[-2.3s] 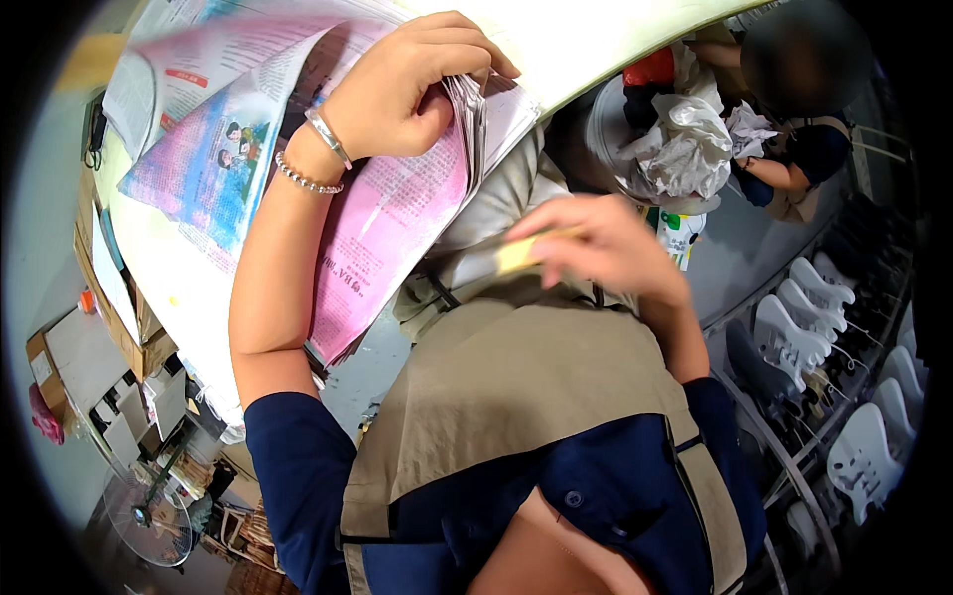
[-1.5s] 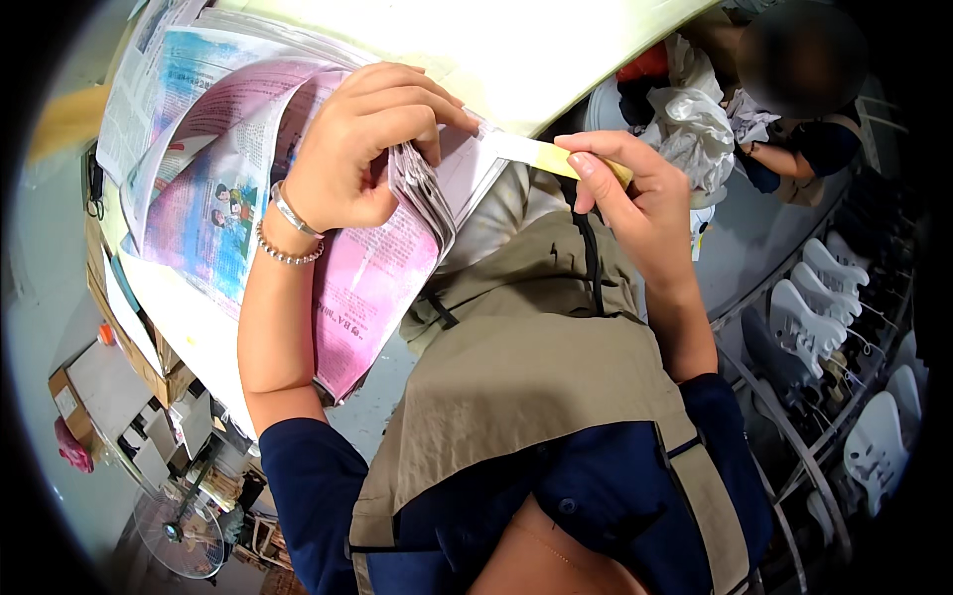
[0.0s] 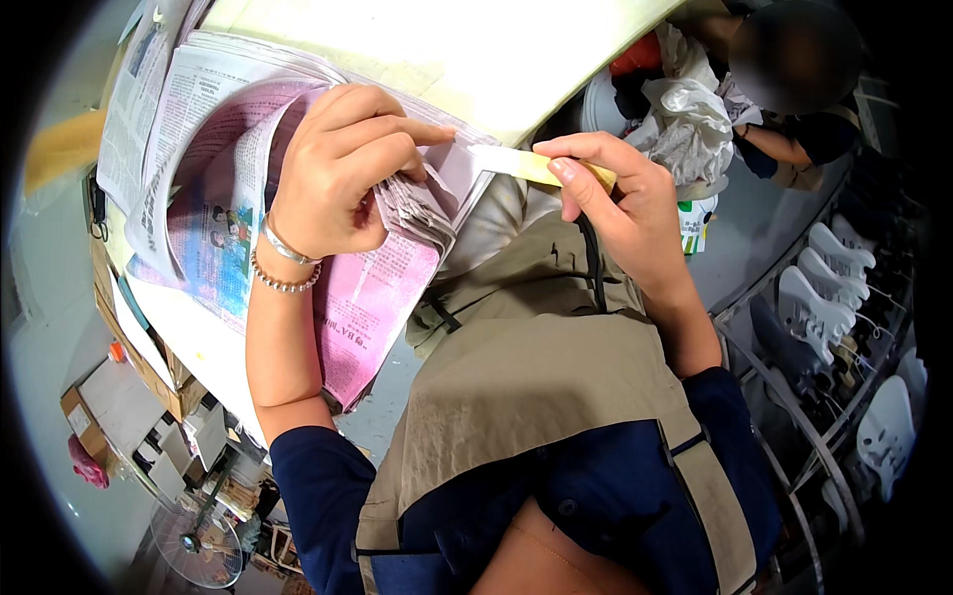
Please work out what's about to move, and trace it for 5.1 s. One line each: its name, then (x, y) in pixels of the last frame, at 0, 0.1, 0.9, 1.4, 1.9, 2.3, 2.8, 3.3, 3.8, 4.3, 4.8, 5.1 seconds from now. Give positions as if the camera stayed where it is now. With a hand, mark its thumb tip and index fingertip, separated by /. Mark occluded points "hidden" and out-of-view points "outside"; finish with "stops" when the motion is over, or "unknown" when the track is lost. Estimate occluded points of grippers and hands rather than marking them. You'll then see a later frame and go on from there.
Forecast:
yellow-handled knife: (536, 167) (536, 167) (496, 189) (453, 112) (452, 109) (432, 110) (424, 119) (423, 109) (459, 130) (481, 132) (534, 105) (527, 121)
stack of pink printed newspaper sheets: (365, 259) (365, 258) (368, 266) (359, 266) (355, 260) (357, 265) (358, 265) (355, 271) (359, 265) (331, 281) (343, 263) (343, 264)
left hand: (391, 191)/(391, 172) (414, 220)/(389, 171) (406, 237)/(375, 181) (399, 261)/(353, 184) (401, 257)/(354, 184) (404, 259)/(357, 183) (405, 249)/(358, 173) (403, 256)/(355, 179) (400, 222)/(363, 176) (370, 195)/(365, 185) (372, 188)/(382, 169) (372, 189)/(382, 171)
right hand: (560, 166)/(540, 152) (560, 166)/(540, 152) (520, 197)/(501, 179) (434, 174)/(444, 166) (423, 165)/(440, 159) (416, 164)/(434, 168) (406, 179)/(436, 177) (419, 166)/(421, 144) (419, 161)/(431, 133) (423, 165)/(444, 132) (556, 119)/(541, 106) (538, 115)/(536, 111)

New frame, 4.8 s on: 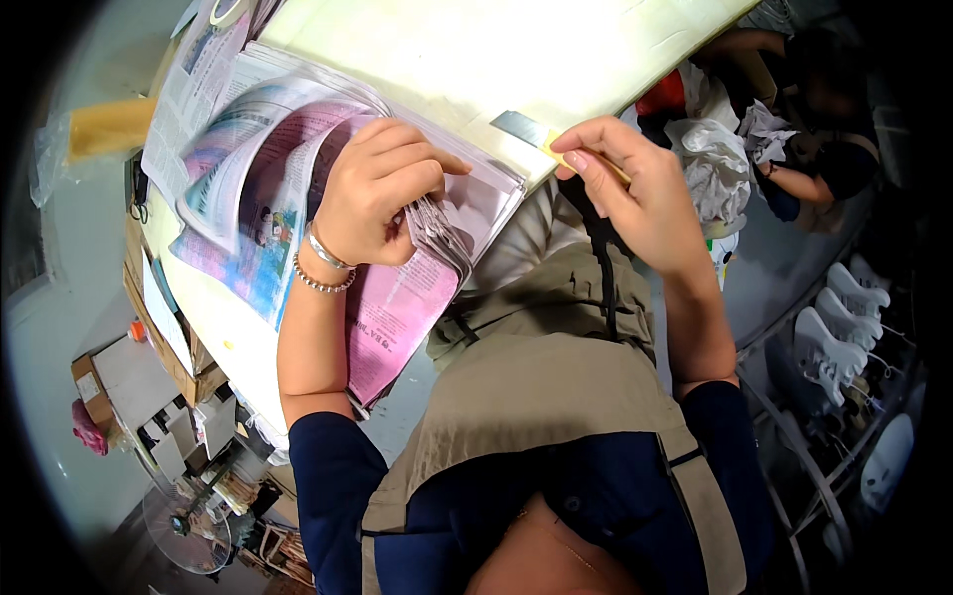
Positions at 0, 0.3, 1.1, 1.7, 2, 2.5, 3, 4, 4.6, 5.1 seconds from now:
yellow-handled knife: (555, 146) (549, 160) (537, 175) (432, 339) (444, 367) (577, 201) (565, 208) (571, 182) stops
stack of pink printed newspaper sheets: (380, 272) (379, 273) (380, 265) (361, 297) (370, 283) (381, 270) (383, 282) (381, 276) (389, 269) (390, 268)
left hand: (411, 209)/(421, 194) (411, 210)/(421, 195) (458, 243)/(439, 184) (379, 151)/(401, 154) (424, 177)/(427, 166) (437, 230)/(437, 183) (442, 224)/(446, 197) (437, 230)/(435, 190) (438, 275)/(435, 196) (438, 278)/(433, 198)
right hand: (574, 159)/(562, 147) (558, 155)/(558, 151) (528, 156)/(535, 164) (434, 335)/(439, 331) (443, 367)/(445, 358) (593, 196)/(588, 191) (582, 202)/(574, 194) (592, 177)/(584, 169) (577, 162)/(571, 163) (578, 166)/(571, 167)

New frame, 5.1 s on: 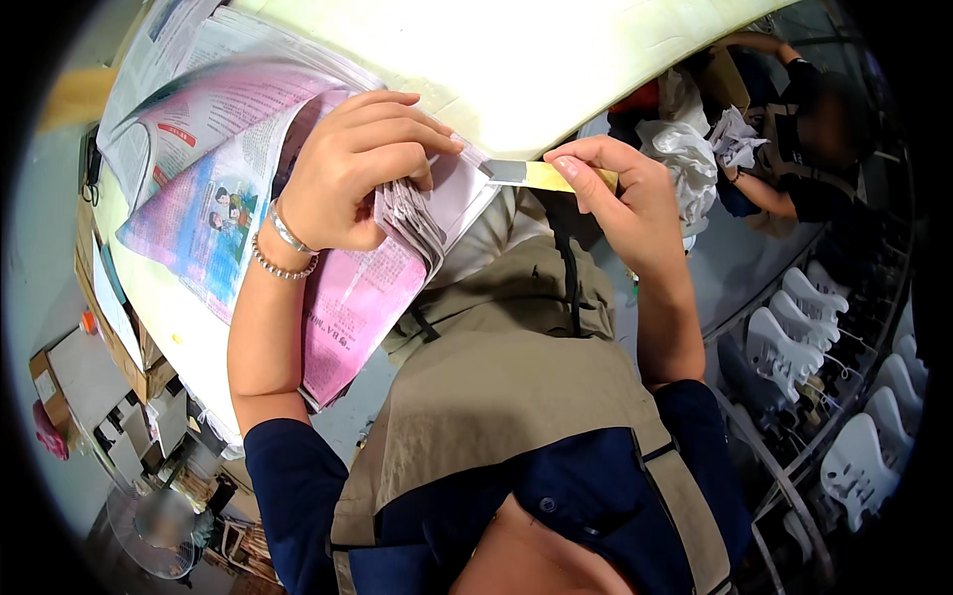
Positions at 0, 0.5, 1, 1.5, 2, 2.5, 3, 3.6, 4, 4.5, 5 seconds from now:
yellow-handled knife: (546, 176) (511, 64) (505, 64) (505, 64) (505, 64) (505, 64) (505, 64) (505, 64) (500, 62) (550, 127) (516, 140)
stack of pink printed newspaper sheets: (354, 260) (355, 266) (370, 261) (361, 260) (361, 257) (358, 266) (351, 271) (330, 271) (334, 261) (345, 262) (347, 260)
left hand: (410, 274)/(403, 184) (416, 236)/(397, 183) (416, 260)/(394, 186) (413, 250)/(389, 182) (403, 258)/(387, 183) (401, 262)/(380, 182) (404, 245)/(375, 180) (388, 219)/(385, 183) (384, 212)/(397, 175) (390, 203)/(411, 173) (383, 195)/(417, 174)
right hand: (561, 160)/(551, 161) (541, 78)/(545, 53) (718, 562)/(670, 556) (456, 244)/(509, 212) (440, 182)/(451, 173) (430, 175)/(446, 177) (427, 179)/(448, 176) (435, 184)/(468, 179) (502, 71)/(538, 60) (565, 110)/(568, 109) (514, 117)/(525, 114)

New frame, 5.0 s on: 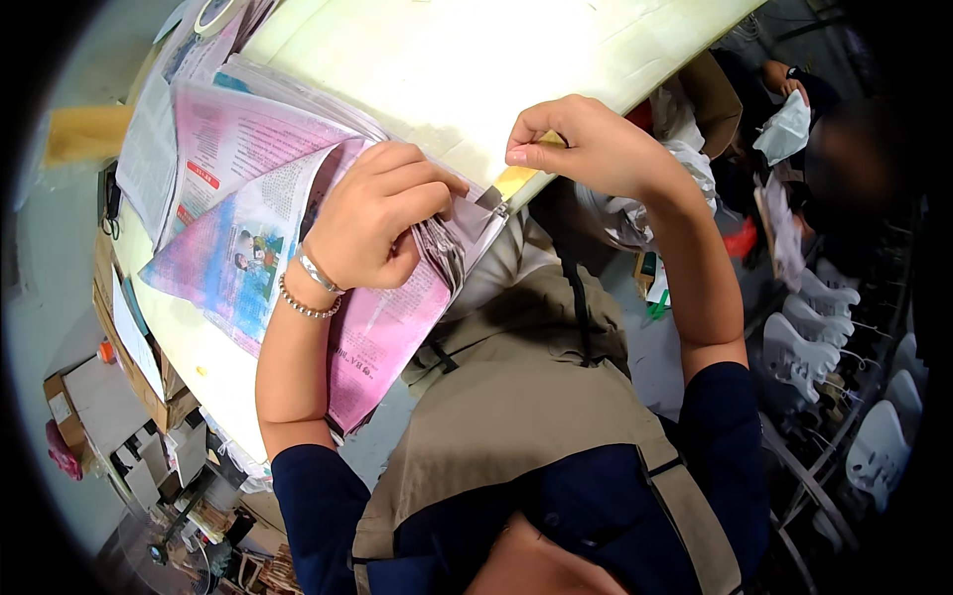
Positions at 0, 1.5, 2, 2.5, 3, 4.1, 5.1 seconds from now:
yellow-handled knife: (515, 177) (470, 265) (375, 413) (563, 236) (534, 241) (526, 242) (508, 190)
stack of pink printed newspaper sheets: (368, 295) (359, 292) (336, 314) (357, 289) (360, 294) (359, 298) (364, 292)
left hand: (398, 234)/(427, 214) (402, 217)/(401, 206) (328, 169)/(353, 178) (415, 230)/(408, 201) (431, 278)/(408, 225) (430, 288)/(406, 225) (437, 291)/(421, 219)
right hand: (511, 156)/(522, 152) (475, 252)/(478, 248) (382, 406)/(382, 398) (584, 238)/(578, 226) (550, 243)/(548, 231) (547, 242)/(544, 232) (504, 173)/(509, 172)

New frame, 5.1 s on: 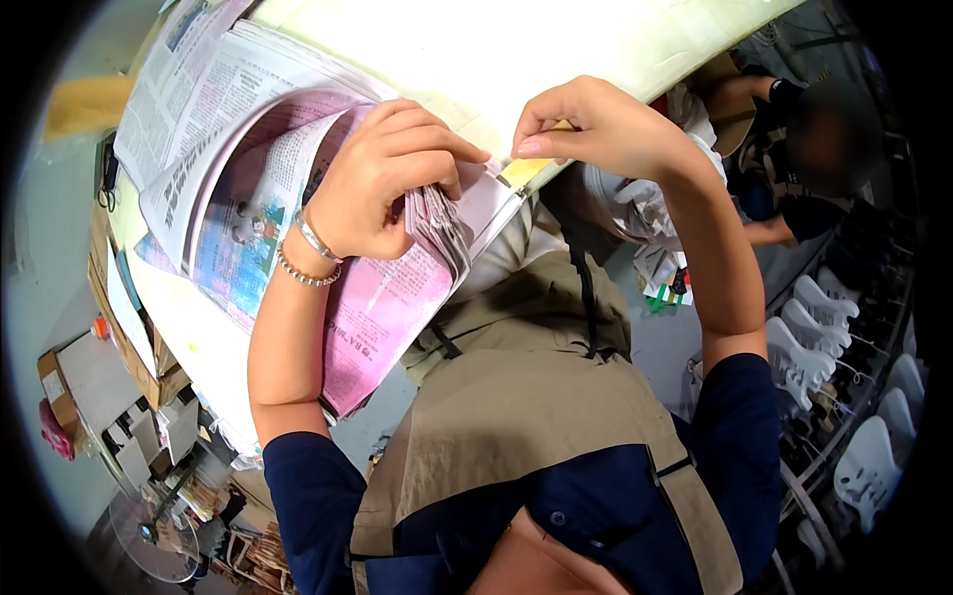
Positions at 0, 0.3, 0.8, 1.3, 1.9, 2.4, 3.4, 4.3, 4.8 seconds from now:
yellow-handled knife: (524, 170) (521, 189) (417, 333) (502, 307) (571, 192) (564, 196) (560, 196) (578, 183) (562, 165)
stack of pink printed newspaper sheets: (366, 268) (364, 266) (341, 296) (358, 282) (375, 266) stops
left hand: (446, 270)/(431, 194) (451, 258)/(433, 190) (372, 142)/(381, 159) (419, 221)/(422, 170) (444, 240)/(420, 185) (444, 247)/(424, 188) (442, 272)/(419, 190) (410, 205)/(426, 189) (424, 214)/(433, 186)
right hand: (521, 152)/(525, 152) (521, 173)/(524, 169) (425, 329)/(428, 318) (525, 296)/(515, 288) (595, 196)/(593, 184) (589, 197)/(587, 187) (586, 201)/(585, 188) (601, 179)/(598, 170) (564, 146)/(572, 140)

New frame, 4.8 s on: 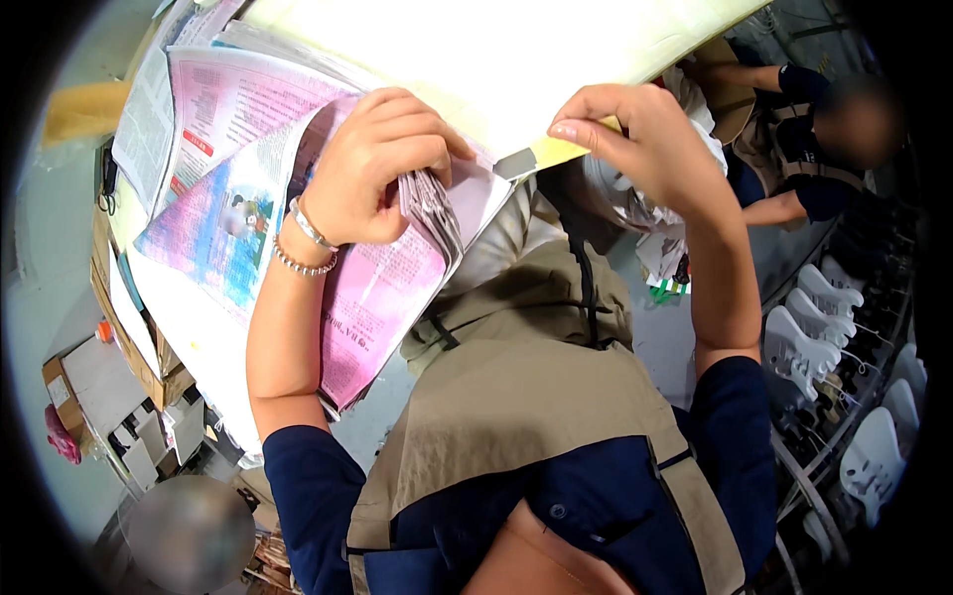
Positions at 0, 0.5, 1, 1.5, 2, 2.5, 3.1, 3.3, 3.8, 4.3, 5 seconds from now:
yellow-handled knife: (554, 149) (531, 158) (481, 245) (389, 397) (580, 173) (556, 183) (554, 180) (551, 180) (550, 183) (547, 183) (560, 152)
stack of pink printed newspaper sheets: (368, 256) (369, 255) (360, 262) (339, 285) (361, 261) (362, 258) stops
left hand: (415, 202)/(424, 174) (404, 189)/(432, 176) (429, 207)/(417, 166) (363, 116)/(372, 139) (417, 186)/(421, 159) (429, 251)/(402, 178) (431, 255)/(407, 178) (429, 260)/(404, 179) (432, 245)/(403, 180) (431, 247)/(405, 179) (437, 257)/(411, 178)
right hand: (556, 130)/(564, 124) (523, 139)/(530, 141) (484, 233)/(483, 227) (390, 395)/(391, 387) (602, 172)/(597, 163) (578, 182)/(576, 169) (574, 178)/(573, 170) (576, 178)/(571, 170) (571, 177)/(565, 170) (569, 177)/(564, 170) (575, 132)/(578, 131)

